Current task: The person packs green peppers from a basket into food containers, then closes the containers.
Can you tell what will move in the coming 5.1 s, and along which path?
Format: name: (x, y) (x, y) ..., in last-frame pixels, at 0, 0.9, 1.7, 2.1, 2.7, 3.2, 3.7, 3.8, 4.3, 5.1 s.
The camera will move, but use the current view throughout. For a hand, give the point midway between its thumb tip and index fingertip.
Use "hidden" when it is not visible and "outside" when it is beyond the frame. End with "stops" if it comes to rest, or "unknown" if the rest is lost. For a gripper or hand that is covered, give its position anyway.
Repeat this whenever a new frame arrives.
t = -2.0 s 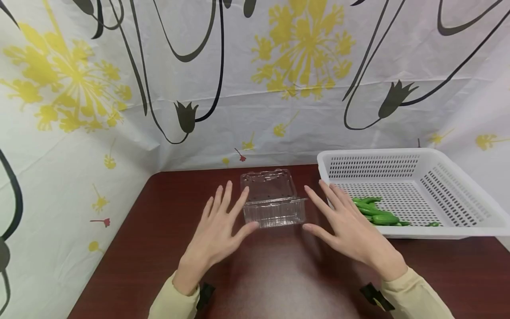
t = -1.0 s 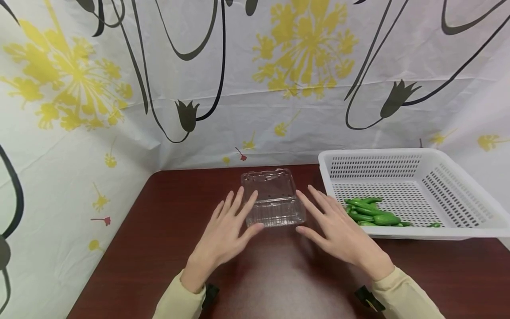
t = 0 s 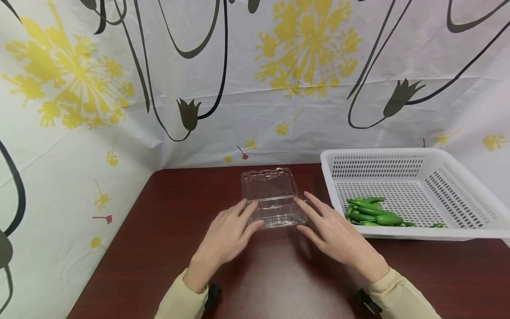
clear plastic clamshell container: (273, 199) (271, 202) (270, 203) (270, 204) (268, 206) (267, 207) (266, 207) (266, 207) (265, 209) (265, 211)
left hand: (264, 213) (261, 216) (259, 220) (258, 220) (251, 214) (244, 212) (242, 215) (242, 216) (242, 218) (242, 221)
right hand: (302, 213) (301, 212) (302, 215) (301, 217) (301, 221) (301, 223) (301, 226) (300, 227) (299, 230) (299, 233)

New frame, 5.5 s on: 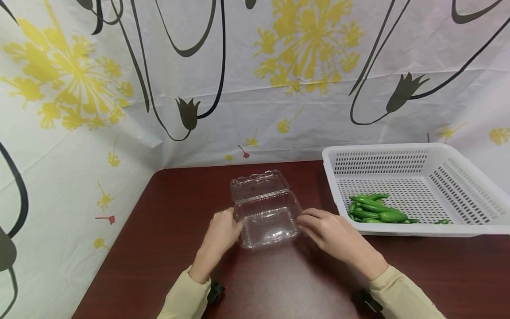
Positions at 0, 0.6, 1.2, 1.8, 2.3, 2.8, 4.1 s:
right hand: (304, 225) (313, 210) (322, 203) (331, 198) (336, 194) (340, 192) (352, 188)

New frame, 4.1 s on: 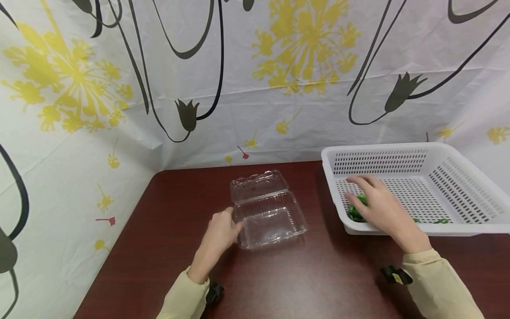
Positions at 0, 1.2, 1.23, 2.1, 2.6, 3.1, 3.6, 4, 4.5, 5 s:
right hand: (351, 188) (361, 191) (361, 192) (364, 201) (363, 205) (365, 208) (365, 211) (364, 199) (362, 194) (361, 191)

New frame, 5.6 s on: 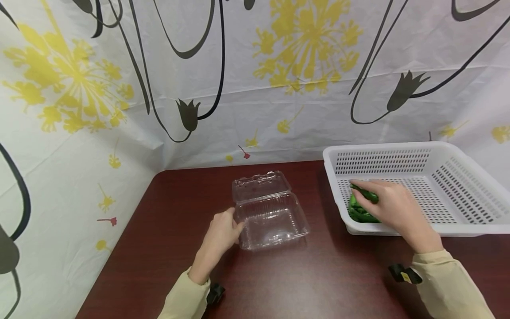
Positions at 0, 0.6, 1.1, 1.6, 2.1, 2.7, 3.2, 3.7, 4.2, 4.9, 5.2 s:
slender green pepper: (367, 194) (360, 194) (351, 197) (339, 201) (331, 204) (320, 209) (313, 215) (304, 220) (299, 225) (293, 232) (293, 234)
right hand: (357, 187) (353, 187) (344, 189) (332, 196) (327, 202) (316, 209) (311, 212) (305, 219) (301, 225) (297, 233) (297, 235)

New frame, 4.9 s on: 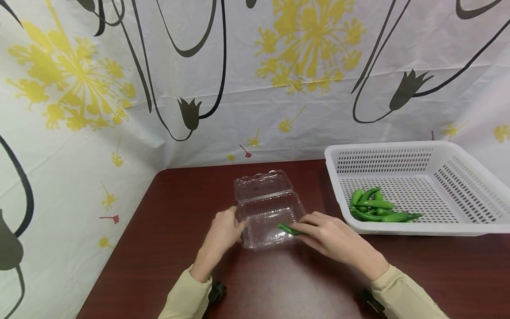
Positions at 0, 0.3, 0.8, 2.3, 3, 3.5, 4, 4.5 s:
slender green pepper: (295, 231) (295, 233) (293, 233) (281, 233) (275, 235) (272, 236) (269, 238) (267, 239)
right hand: (299, 232) (298, 234) (297, 233) (289, 232) (282, 234) (280, 233) (280, 235) (276, 237)

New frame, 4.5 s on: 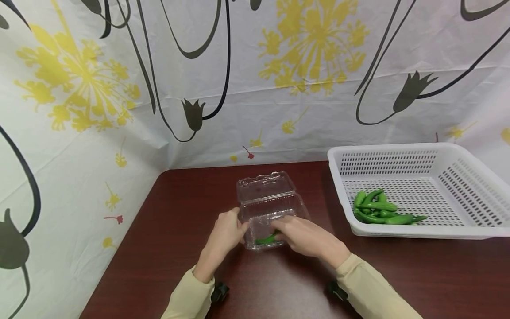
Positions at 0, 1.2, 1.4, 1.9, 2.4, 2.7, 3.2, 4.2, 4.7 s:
right hand: (279, 238) (280, 240) (281, 241) (282, 240) (282, 241) (281, 240) (280, 237) (294, 212) (308, 202)

